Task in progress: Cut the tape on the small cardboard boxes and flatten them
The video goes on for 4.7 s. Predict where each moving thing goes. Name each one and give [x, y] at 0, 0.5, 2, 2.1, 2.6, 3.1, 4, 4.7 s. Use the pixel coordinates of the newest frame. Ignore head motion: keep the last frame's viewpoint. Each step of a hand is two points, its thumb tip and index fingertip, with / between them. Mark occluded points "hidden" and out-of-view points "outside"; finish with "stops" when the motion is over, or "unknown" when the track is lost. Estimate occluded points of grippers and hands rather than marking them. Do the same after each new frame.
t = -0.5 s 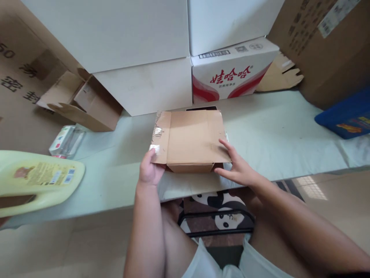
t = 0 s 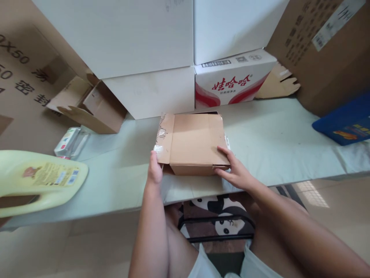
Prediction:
small brown cardboard box: [193, 143] [193, 142] [179, 153] [179, 153] [180, 150] [255, 140] [278, 80] [278, 80]
left hand: [152, 149]/[164, 146] [155, 148]/[164, 147] [148, 147]/[155, 143] unknown
right hand: [215, 169]/[215, 148] [220, 161]/[219, 143] [229, 150]/[232, 137] [229, 149]/[232, 137] [221, 153]/[228, 161] [286, 175]/[284, 182] [235, 118]/[235, 114] [78, 129]/[80, 130]

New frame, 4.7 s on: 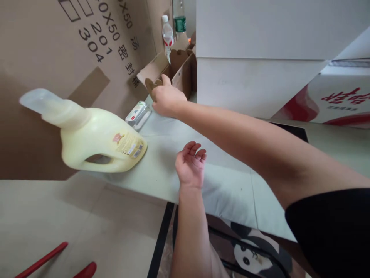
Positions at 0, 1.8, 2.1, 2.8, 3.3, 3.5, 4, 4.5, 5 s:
white utility knife: outside outside outside outside outside outside [341, 185] outside outside
small brown cardboard box: [171, 77] [295, 177] [288, 162] [313, 159] [287, 161] [280, 160] [307, 165] [319, 162] [312, 160]
left hand: [186, 149]/[191, 144] [246, 147]/[247, 139] [245, 145]/[241, 143] [256, 156]/[245, 157] [262, 154]/[262, 140] [258, 154]/[260, 143] [286, 177]/[282, 154] [331, 203]/[333, 189] [343, 207]/[332, 189]
right hand: [159, 102]/[157, 103] outside/[348, 175] outside/[334, 177] [357, 203]/[345, 182] [329, 207]/[323, 193] [350, 194]/[341, 188] [327, 191]/[317, 170] outside outside/[369, 218]

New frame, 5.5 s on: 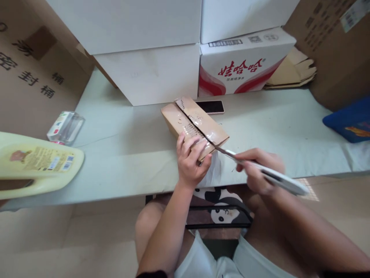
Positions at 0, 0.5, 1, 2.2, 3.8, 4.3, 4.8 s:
white utility knife: [267, 172] [235, 138] [232, 130] stops
small brown cardboard box: [194, 128] [188, 127] hidden [195, 134] [181, 147] [186, 134] [366, 110]
left hand: [210, 154]/[206, 142] [198, 152]/[191, 134] unknown
right hand: [241, 159]/[234, 160] [224, 147]/[232, 130] [219, 154]/[219, 137] [218, 165]/[218, 157] [237, 136]/[237, 128] [226, 149]/[223, 145] [335, 149]/[339, 154]

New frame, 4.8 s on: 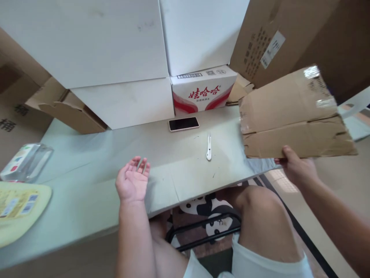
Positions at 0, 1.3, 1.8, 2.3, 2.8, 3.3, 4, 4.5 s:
small brown cardboard box: [292, 116] [244, 91] stops
small brown cardboard box: [66, 110] [66, 110] [60, 130] [143, 177] [154, 172] [159, 163] [166, 164] [172, 164]
left hand: [128, 164]/[134, 160] [46, 200]/[59, 187] [31, 215]/[45, 206] [56, 188]/[67, 175] [100, 169]/[120, 157] [99, 168]/[122, 158] [130, 160]/[138, 156] [146, 157]/[152, 151]
right hand: [279, 146]/[283, 149] [101, 144]/[94, 138] [84, 145]/[75, 142] [181, 171]/[174, 175] [194, 167]/[191, 164] [197, 166]/[189, 150] [194, 166]/[187, 154] [196, 169]/[187, 165]

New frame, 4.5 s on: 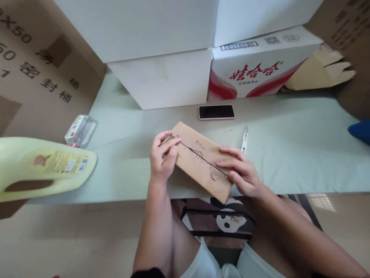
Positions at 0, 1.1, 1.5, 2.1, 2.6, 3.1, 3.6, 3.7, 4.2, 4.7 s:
white utility knife: [245, 141] [245, 141] [245, 141] [245, 141] [246, 139] [282, 155] [264, 183] [264, 181] [277, 197] hidden
small brown cardboard box: [201, 161] [228, 133] [217, 140] [219, 139] [218, 141] [219, 138] [223, 138] [223, 138] [228, 140] [222, 140]
left hand: [173, 146]/[179, 140] [200, 154]/[200, 162] [201, 162]/[202, 153] [214, 168]/[214, 157] [214, 167]/[211, 158] [214, 166]/[217, 156] [217, 166]/[218, 157] [217, 166]/[218, 157] [216, 168]/[218, 158] [200, 160]/[184, 147]
right hand: [228, 173]/[217, 165] [239, 169]/[247, 134] [229, 166]/[228, 152] [240, 160]/[235, 149] [244, 154]/[243, 152] [283, 166]/[271, 148] [250, 179]/[238, 168] [250, 178]/[238, 168] [255, 182]/[240, 176] unknown

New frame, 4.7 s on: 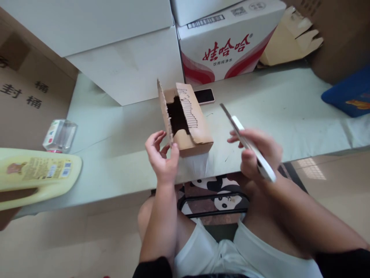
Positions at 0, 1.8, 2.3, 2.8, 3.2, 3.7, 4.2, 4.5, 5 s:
small brown cardboard box: [185, 120] [180, 136] [180, 144] [174, 138] [327, 88] [354, 17] [274, 23] [274, 23] hidden

